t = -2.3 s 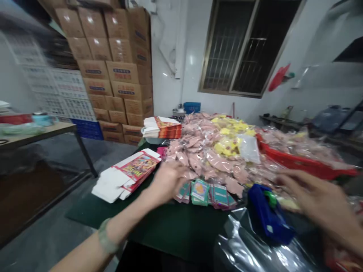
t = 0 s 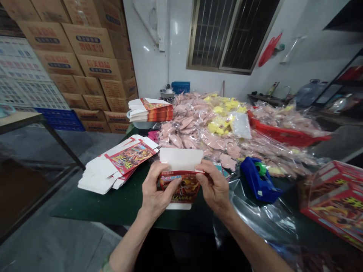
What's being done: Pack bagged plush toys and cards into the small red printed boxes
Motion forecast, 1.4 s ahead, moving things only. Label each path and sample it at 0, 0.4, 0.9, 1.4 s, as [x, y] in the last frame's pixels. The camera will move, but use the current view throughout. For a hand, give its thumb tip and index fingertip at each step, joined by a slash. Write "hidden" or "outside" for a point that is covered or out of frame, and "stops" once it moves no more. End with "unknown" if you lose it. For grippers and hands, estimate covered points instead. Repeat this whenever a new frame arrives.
red printed folding carton: [180, 184] [186, 180] [192, 180] [198, 184]
left hand: [175, 179]/[166, 165] [170, 166]/[166, 156] [169, 175]/[180, 170] [180, 178]/[189, 175]
right hand: [199, 174]/[195, 169] [204, 167]/[204, 155] [207, 174]/[203, 169] [210, 176]/[205, 173]

